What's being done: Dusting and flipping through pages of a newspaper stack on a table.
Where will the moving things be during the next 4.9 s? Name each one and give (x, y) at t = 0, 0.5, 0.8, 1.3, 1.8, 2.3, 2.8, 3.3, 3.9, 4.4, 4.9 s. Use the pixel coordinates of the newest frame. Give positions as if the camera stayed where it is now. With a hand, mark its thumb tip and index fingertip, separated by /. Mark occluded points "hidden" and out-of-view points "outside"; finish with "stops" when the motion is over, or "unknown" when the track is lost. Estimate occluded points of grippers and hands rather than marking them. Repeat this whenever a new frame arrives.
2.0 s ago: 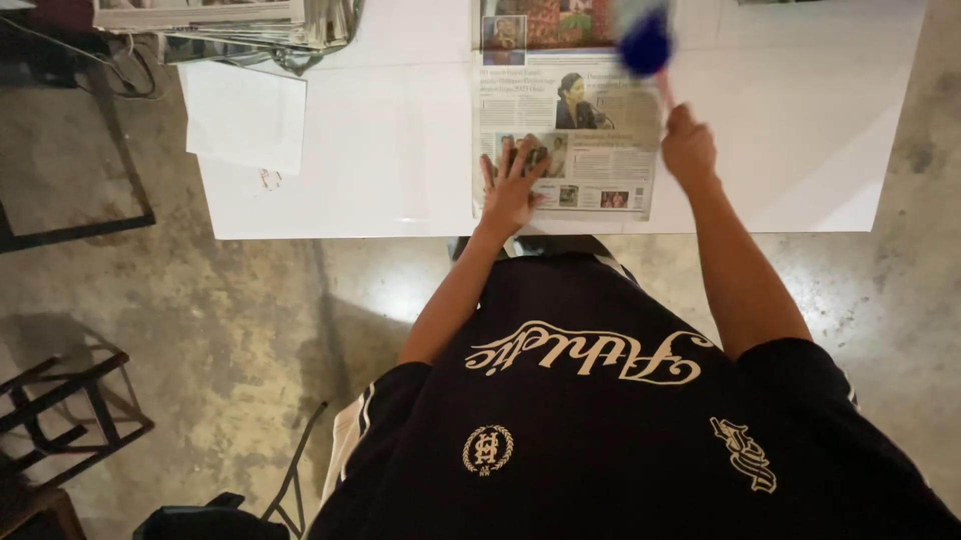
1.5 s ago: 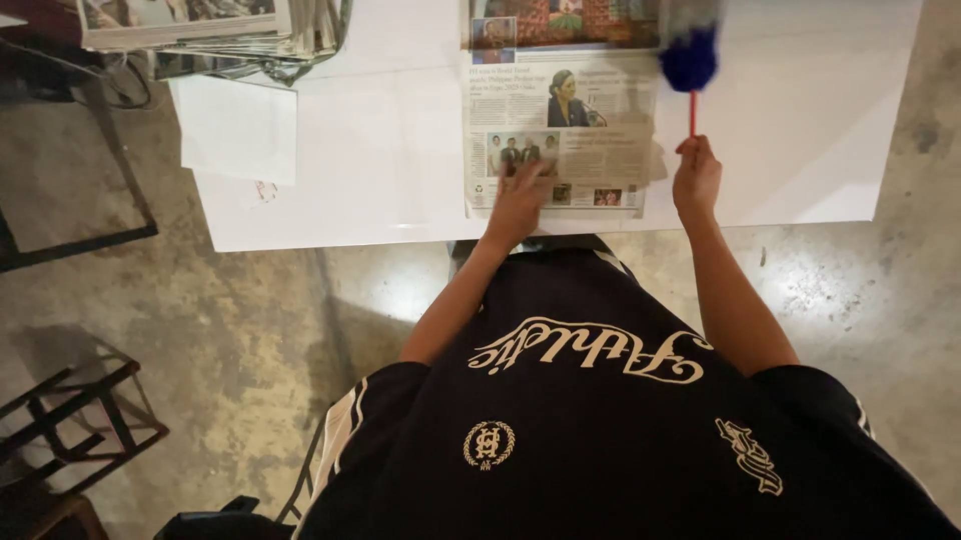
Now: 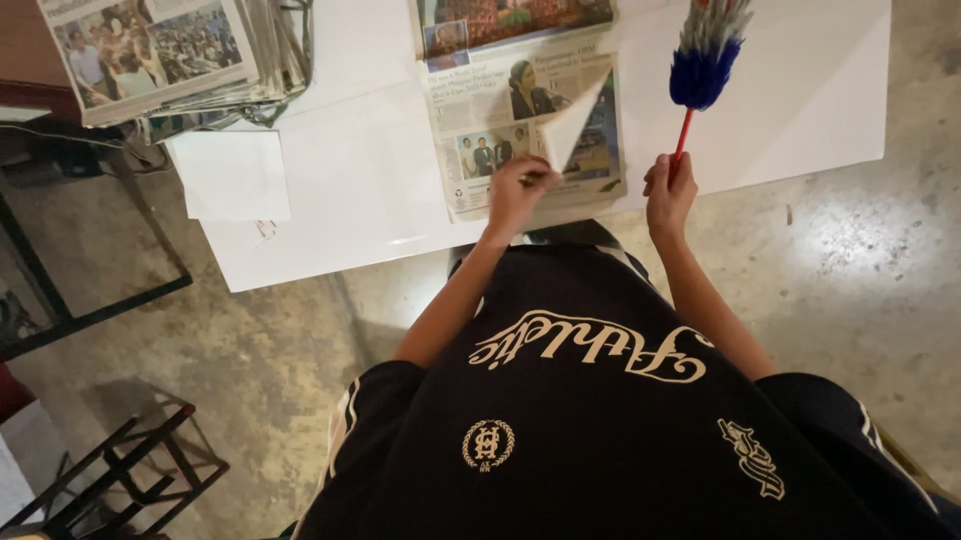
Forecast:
multicolored feather duster: (703, 63) (598, 24) (551, 43) (596, 56) (511, 74) (547, 61) (485, 163) (467, 44) outside (677, 18) (640, 166)
broadsheet newspaper: (518, 83) (456, 97) (399, 119) (391, 132) stops
left hand: (557, 176)/(554, 170) (359, 170)/(354, 154) (327, 232)/(330, 210) (371, 231)/(374, 233) (379, 230)/(392, 229) (416, 207)/(397, 193) (423, 206)/(360, 196) (424, 214)/(369, 197) (416, 221)/(381, 204) (413, 215)/(407, 195) (440, 211)/(428, 189)
right hand: (666, 151)/(660, 165) (589, 117)/(607, 89) (582, 127)/(598, 89) (615, 137)/(624, 127) (591, 109)/(606, 109) (609, 117)/(614, 117) (567, 159)/(575, 156) (549, 68)/(563, 64) (571, 55)/(573, 56) (680, 111)/(682, 119) (684, 243)/(686, 239)

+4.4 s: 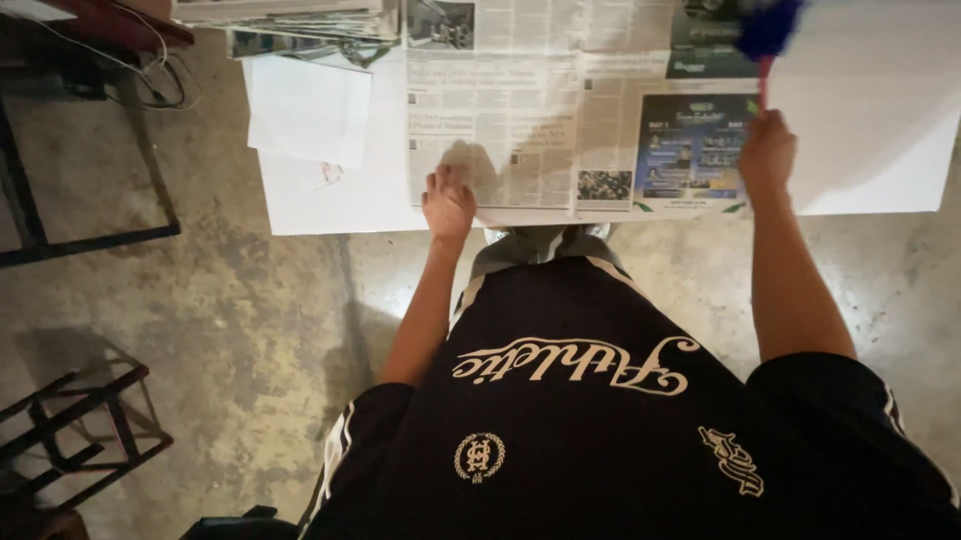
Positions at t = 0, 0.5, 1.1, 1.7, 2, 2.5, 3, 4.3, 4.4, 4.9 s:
multicolored feather duster: (769, 23) (697, 171) (638, 70) (658, 16) (717, 71) (729, 73) (750, 78) (695, 125) (698, 126) (742, 83)
broadsheet newspaper: (580, 78) (580, 78) (580, 78) (580, 78) (536, 70) (556, 85) (596, 88) (575, 83) (569, 82) (568, 90)
left hand: (460, 191)/(458, 168) (488, 190)/(481, 165) (596, 201)/(600, 184) (617, 209)/(627, 194) (622, 200)/(623, 196) (637, 171)/(614, 169) (624, 165)/(597, 171) (380, 190)/(374, 193) (380, 202)/(377, 204) (400, 207)/(403, 211)
right hand: (755, 119)/(753, 127) (733, 253)/(734, 251) (690, 160)/(690, 143) (702, 108)/(705, 98) (732, 173)/(731, 169) (740, 180)/(734, 176) (733, 187)/(725, 184) (709, 221)/(696, 225) (711, 227)/(700, 229) (743, 191)/(734, 199)

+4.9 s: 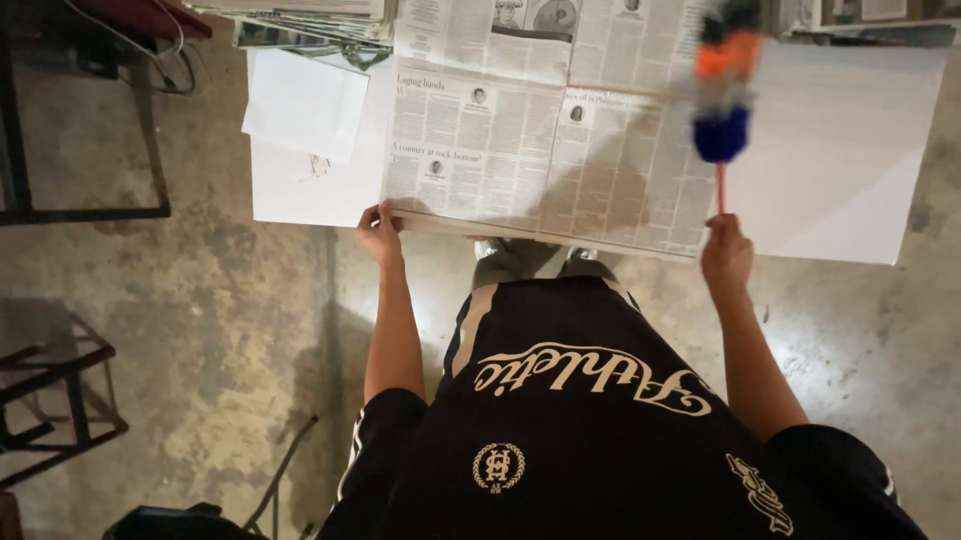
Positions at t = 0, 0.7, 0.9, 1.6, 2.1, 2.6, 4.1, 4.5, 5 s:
multicolored feather duster: (721, 120) (598, 68) (580, 35) (502, 129) outside (631, 98) (791, 193) (782, 184) (808, 170)
broadsheet newspaper: (563, 98) (549, 95) (549, 95) (549, 95) (549, 95) (549, 95) (604, 129) (615, 122) (646, 136)
left hand: (386, 203)/(388, 208) (461, 208)/(417, 195) (470, 208)/(424, 193) (467, 222)/(440, 186) (438, 223)/(426, 186) (427, 204)/(429, 187) (651, 270)/(659, 263) (658, 262)/(660, 256) (672, 218)/(674, 215)
right hand: (716, 220)/(707, 227) (683, 126)/(680, 127) (656, 120)/(649, 117) (616, 119)/(604, 112) (630, 79)/(626, 75) (655, 190)/(657, 191) (778, 288)/(757, 301) (778, 277)/(757, 291) (781, 271)/(759, 285)

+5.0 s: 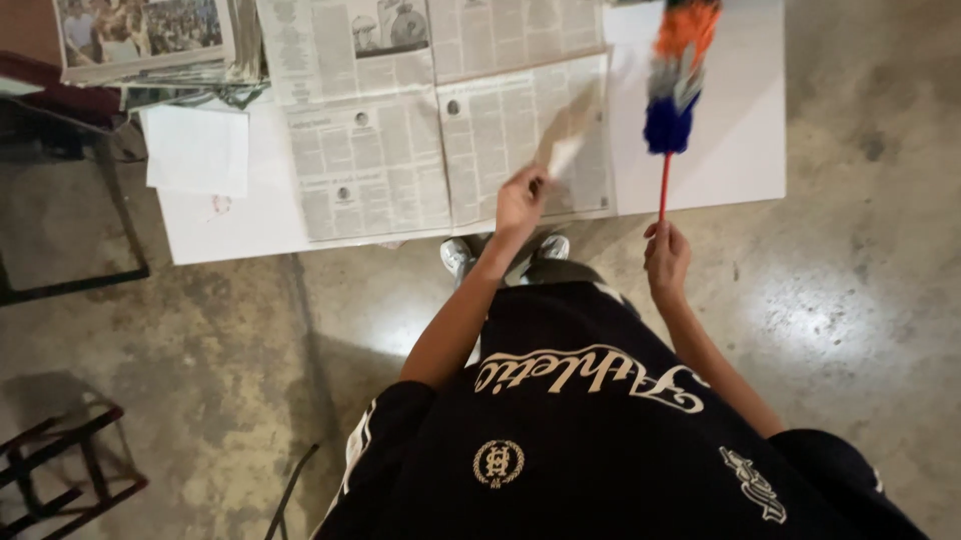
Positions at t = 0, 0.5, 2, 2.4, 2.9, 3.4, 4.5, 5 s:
multicolored feather duster: (670, 111) (622, 103) (439, 112) (519, 17) (572, 51) (543, 183) (633, 133) (637, 98)
broadsheet newspaper: (437, 93) (449, 101) (458, 126) (445, 114) (451, 109) (415, 104) (381, 84) (385, 84)
left hand: (544, 181)/(545, 177) (359, 144)/(358, 142) (338, 233)/(346, 239) (332, 226)/(336, 250) (326, 223)/(323, 244) (344, 228)/(345, 234) (497, 223)/(498, 217) (476, 186)/(473, 185)
right hand: (663, 221)/(647, 239) (639, 208)/(629, 226) (533, 130)/(541, 126) (579, 80)/(590, 84) (615, 141)/(622, 151) (621, 238)/(629, 236) (649, 228)/(643, 244) (641, 200)/(632, 223)

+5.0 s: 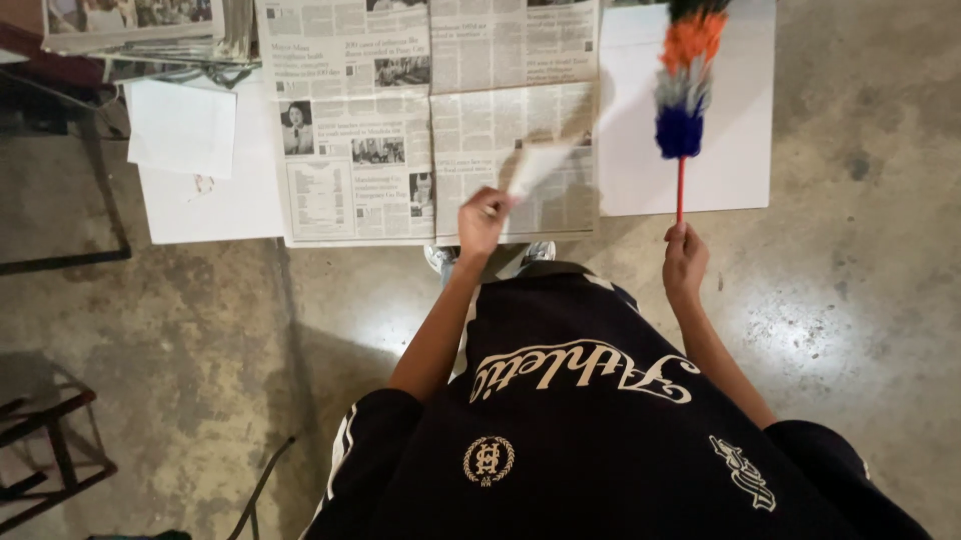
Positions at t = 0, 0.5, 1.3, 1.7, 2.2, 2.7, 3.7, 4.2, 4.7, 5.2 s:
multicolored feather duster: (680, 120) (608, 137) (536, 156) (513, 113) (472, 126) (488, 90) (647, 159) (630, 141) (632, 126) (608, 129)
broadsheet newspaper: (431, 99) (441, 106) (469, 128) (483, 129) (494, 118) (495, 120) (416, 96) (404, 89) (398, 92) (415, 97)
left hand: (514, 202)/(511, 201) (341, 199)/(348, 200) (342, 252)/(351, 254) (358, 257)/(363, 260) (370, 254)/(375, 260) (374, 251)/(376, 257) (458, 243)/(450, 223) (514, 233)/(512, 227) (459, 183)/(456, 187) (308, 178)/(315, 177)
right hand: (681, 221)/(669, 243) (636, 232)/(630, 250) (593, 239)/(599, 249) (588, 173)/(595, 175) (566, 160)/(567, 147) (561, 159)/(566, 160) (645, 259)/(635, 272) (635, 238)/(629, 264) (629, 228)/(618, 252) (614, 232)/(605, 260)

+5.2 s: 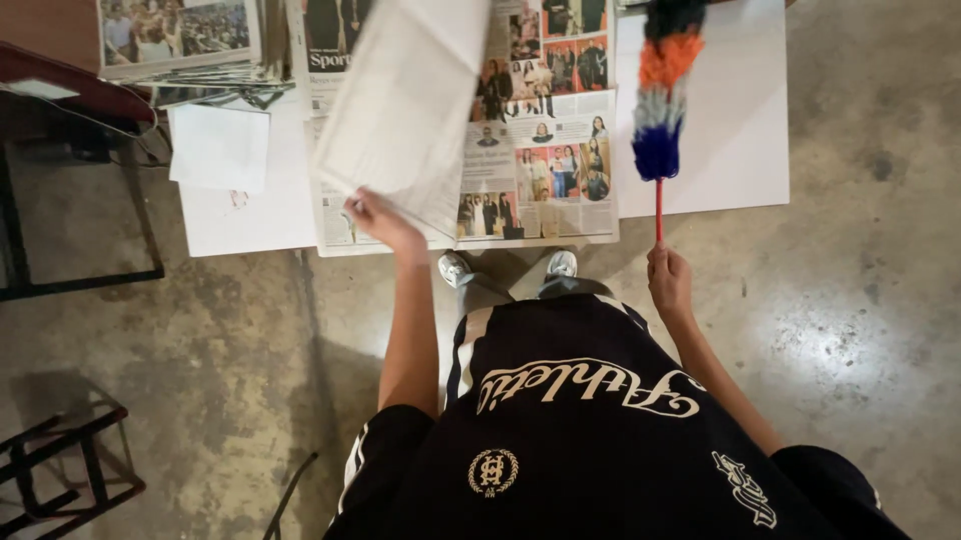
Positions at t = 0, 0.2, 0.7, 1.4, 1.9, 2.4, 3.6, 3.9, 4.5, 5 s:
multicolored feather duster: (658, 139) (598, 161) (593, 134) (445, 170) (531, 87) (549, 220) (660, 170) (660, 168) (650, 150) (614, 163)
broadsheet newspaper: (463, 111) (464, 116) (503, 130) (526, 137) (515, 142) (489, 137) (437, 148) (440, 146) (446, 147) (462, 134)
left hand: (361, 190)/(366, 189) (343, 232)/(340, 230) (386, 256)/(388, 262) (410, 257)/(408, 258) (406, 259)/(406, 263) (394, 259)/(389, 261) (535, 266)/(543, 261) (546, 254)/(541, 255) (513, 214)/(508, 217) (343, 223)/(345, 226)
right hand: (664, 241)/(654, 269) (643, 250)/(643, 266) (647, 221)/(654, 228) (542, 172)/(551, 167) (582, 181)/(588, 182) (625, 276)/(636, 277) (668, 258)/(660, 285) (669, 257)/(662, 285) (660, 244)/(652, 274) (643, 250)/(646, 268)

